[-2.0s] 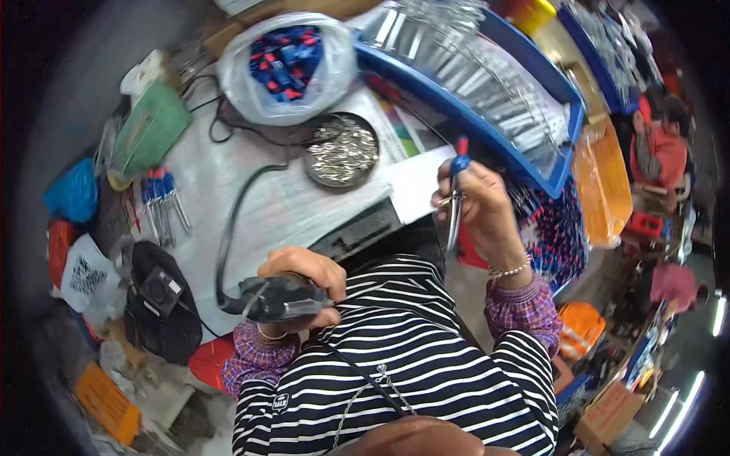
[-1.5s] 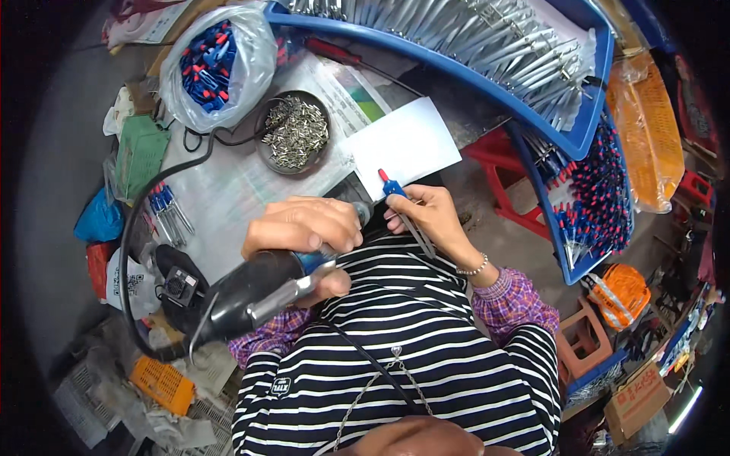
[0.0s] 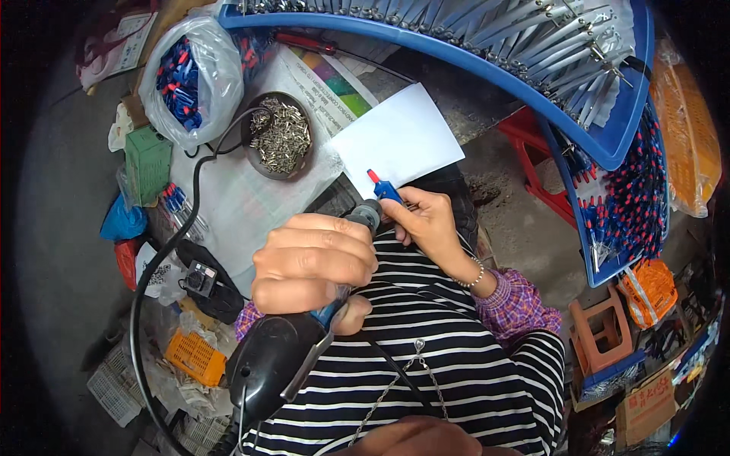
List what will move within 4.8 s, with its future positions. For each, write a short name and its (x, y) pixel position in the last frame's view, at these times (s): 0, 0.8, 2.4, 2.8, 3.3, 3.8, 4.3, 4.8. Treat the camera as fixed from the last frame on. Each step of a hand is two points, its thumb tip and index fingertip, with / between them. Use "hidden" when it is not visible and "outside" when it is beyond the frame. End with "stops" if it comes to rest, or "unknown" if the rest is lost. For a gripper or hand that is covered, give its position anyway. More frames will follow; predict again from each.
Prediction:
black and blue electric screwdriver: (299, 331) (227, 242) (323, 333) (319, 310) (285, 291) (236, 281) (238, 279) (242, 270)
metal compass with blue and red head: (392, 201) (401, 204) (379, 195) (385, 195) (384, 189) (500, 227) (626, 181) (585, 146)
left hand: (381, 303)/(331, 288) (324, 220)/(260, 174) (379, 311)/(339, 301) (385, 306)/(344, 281) (330, 290)/(289, 258) (241, 297)/(219, 261) (257, 291)/(234, 255) (266, 281)/(245, 242)
right hand: (383, 205)/(382, 212) (391, 210)/(389, 209) (375, 204)/(374, 211) (375, 200)/(376, 211) (375, 196)/(376, 204) (487, 246)/(496, 222) (635, 185)/(638, 182) (598, 143)/(606, 143)

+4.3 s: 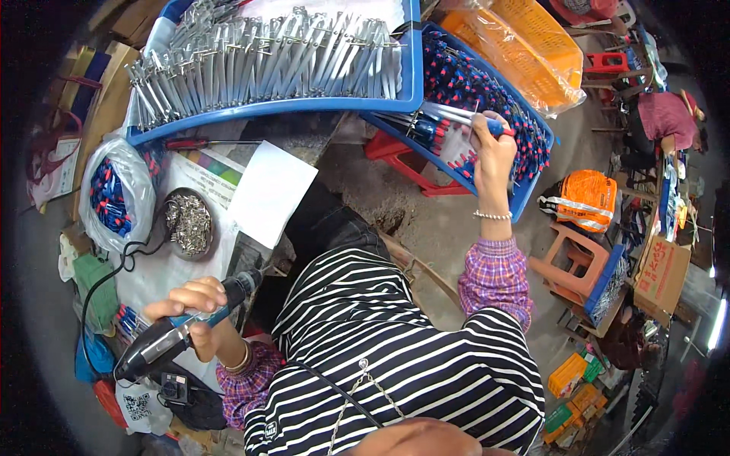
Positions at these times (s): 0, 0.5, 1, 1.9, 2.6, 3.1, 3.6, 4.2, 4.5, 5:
black and blue electric screwdriver: (182, 327) (184, 322) (183, 322) (251, 320) (246, 336) (242, 336) (215, 356) (188, 343) (187, 344) (202, 338)
metal compass with blue and red head: (470, 119) (429, 120) hidden hidden hidden hidden hidden hidden hidden hidden
metal compass with blue and red head: hidden hidden hidden hidden hidden hidden (91, 269) (316, 243) (304, 245) (289, 236)
left hand: (199, 332)/(175, 309) (204, 323)/(181, 300) (209, 318)/(186, 297) (279, 329)/(257, 322) (267, 348)/(252, 337) (265, 349)/(250, 340) (229, 354)/(221, 338) (227, 344)/(206, 312) (234, 328)/(199, 300) (258, 333)/(209, 302)
right hand: (477, 115)/(482, 112) (436, 110)/(445, 106) (434, 143)/(442, 126) (131, 279)/(120, 286) (131, 307)/(125, 317) (130, 316)/(124, 318) (104, 275)/(78, 246) (304, 251)/(298, 246) (287, 242)/(289, 248) (283, 243)/(291, 252)

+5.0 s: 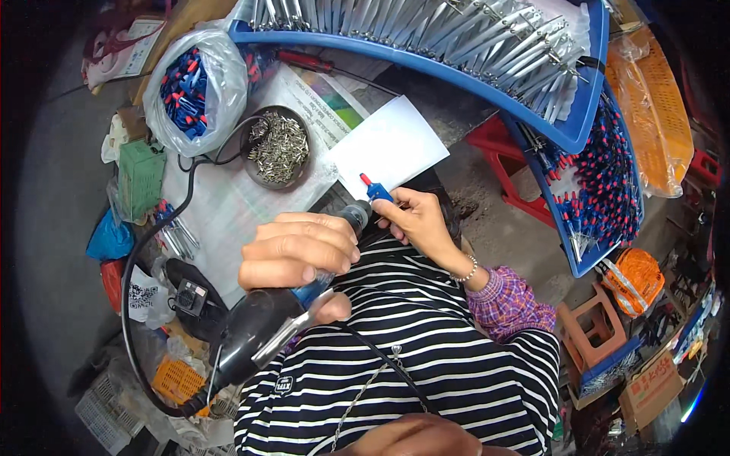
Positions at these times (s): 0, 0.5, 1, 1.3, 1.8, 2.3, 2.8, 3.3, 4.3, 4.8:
black and blue electric screwdriver: (279, 310) (320, 326) (307, 305) (296, 312) (315, 313) (344, 295) (317, 283) (255, 285) (258, 276) (290, 273)
metal compass with blue and red head: (384, 199) (381, 202) (383, 200) (381, 199) (382, 200) (376, 199) (375, 197) (396, 199) (586, 239) hidden
left hand: (348, 321)/(303, 274) (394, 301)/(358, 282) (381, 285)/(336, 264) (368, 296)/(319, 273) (389, 293)/(352, 268) (399, 280)/(367, 259) (377, 280)/(330, 248) (249, 309)/(226, 268) (287, 288)/(263, 249) (333, 305)/(307, 273)
right hand: (376, 205)/(378, 215) (374, 207)/(375, 218) (374, 206)/(376, 218) (374, 206)/(376, 218) (376, 205)/(375, 215) (369, 204)/(367, 213) (366, 201)/(369, 213) (389, 208)/(387, 209) (588, 238)/(595, 229) (528, 188)/(513, 158)

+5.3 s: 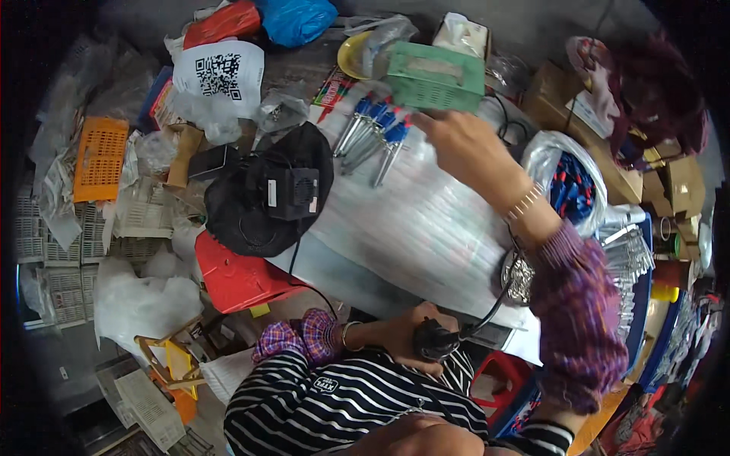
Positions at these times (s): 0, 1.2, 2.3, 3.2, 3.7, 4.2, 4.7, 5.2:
black and blue electric screwdriver: (435, 340) (410, 313) (550, 387) (549, 402) (555, 393) (560, 389) (563, 388) (561, 401)
metal compass with blue and red head: (352, 124) (592, 218) (497, 360) (497, 348) stops
left hand: (441, 374)/(441, 355) (425, 355)/(435, 329) (536, 406)/(557, 378) (535, 407)/(555, 394) (540, 402)/(561, 384) (539, 405)/(562, 383) (541, 405)/(564, 382) (540, 409)/(563, 394)
right hand: (441, 137)/(418, 120) (579, 219)/(593, 199) (500, 349)/(491, 345) stops

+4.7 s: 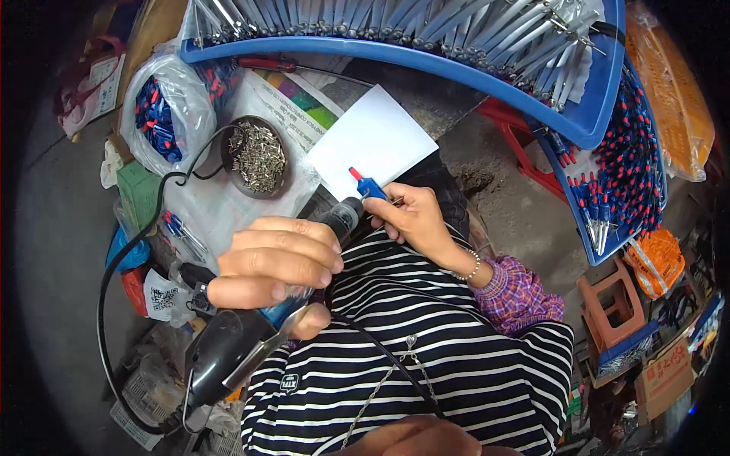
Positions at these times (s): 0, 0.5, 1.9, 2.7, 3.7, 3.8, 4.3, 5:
black and blue electric screwdriver: (260, 319) (289, 334) (231, 327) (238, 301) (294, 291) (294, 290) (288, 282) (232, 325)
metal compass with blue and red head: (375, 195) (377, 193) (588, 171) (569, 120) hidden hidden hidden hidden
metal compass with blue and red head: hidden hidden hidden hidden hidden hidden (188, 235) (384, 210)
left hand: (330, 322)/(275, 292) (363, 316)/(311, 302) (255, 340)/(222, 304) (276, 313)/(247, 272) (318, 315)/(303, 300) (316, 312)/(301, 297) (308, 304)/(295, 289) (270, 337)/(246, 311)
right hand: (368, 203)/(371, 214) (367, 203)/(367, 213) (581, 169)/(584, 153) (591, 130)/(596, 125) (175, 215)/(172, 219) (177, 214)/(175, 218) (176, 217)/(171, 219) (403, 197)/(384, 175)

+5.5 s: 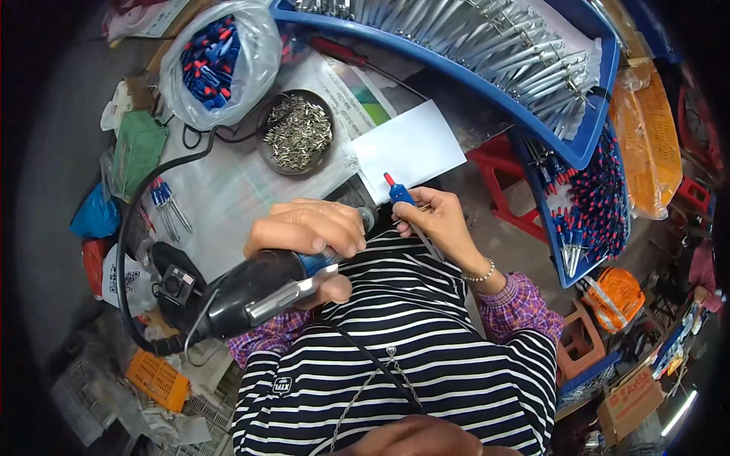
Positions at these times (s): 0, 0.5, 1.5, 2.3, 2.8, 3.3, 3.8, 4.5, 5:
black and blue electric screwdriver: (274, 282) (319, 278) (345, 281) (342, 285) (340, 282) (388, 274) (360, 258) (275, 247) (286, 254)
metal compass with blue and red head: (412, 214) (398, 199) (392, 204) (393, 201) (390, 200) (385, 199) (387, 195) (572, 217) (582, 244)
left hand: (345, 303)/(313, 244) (384, 298)/(348, 240) (406, 285)/(371, 256) (409, 279)/(372, 245) (399, 293)/(367, 244) (427, 279)/(406, 249) (399, 259)/(365, 222) (269, 273)/(254, 224) (306, 271)/(283, 220)
right hand: (397, 205)/(393, 203) (389, 203)/(387, 212) (384, 210)/(382, 217) (384, 207)/(382, 212) (382, 205)/(378, 210) (378, 203)/(374, 212) (379, 198)/(380, 212) (568, 226)/(571, 212) (587, 249)/(594, 241)

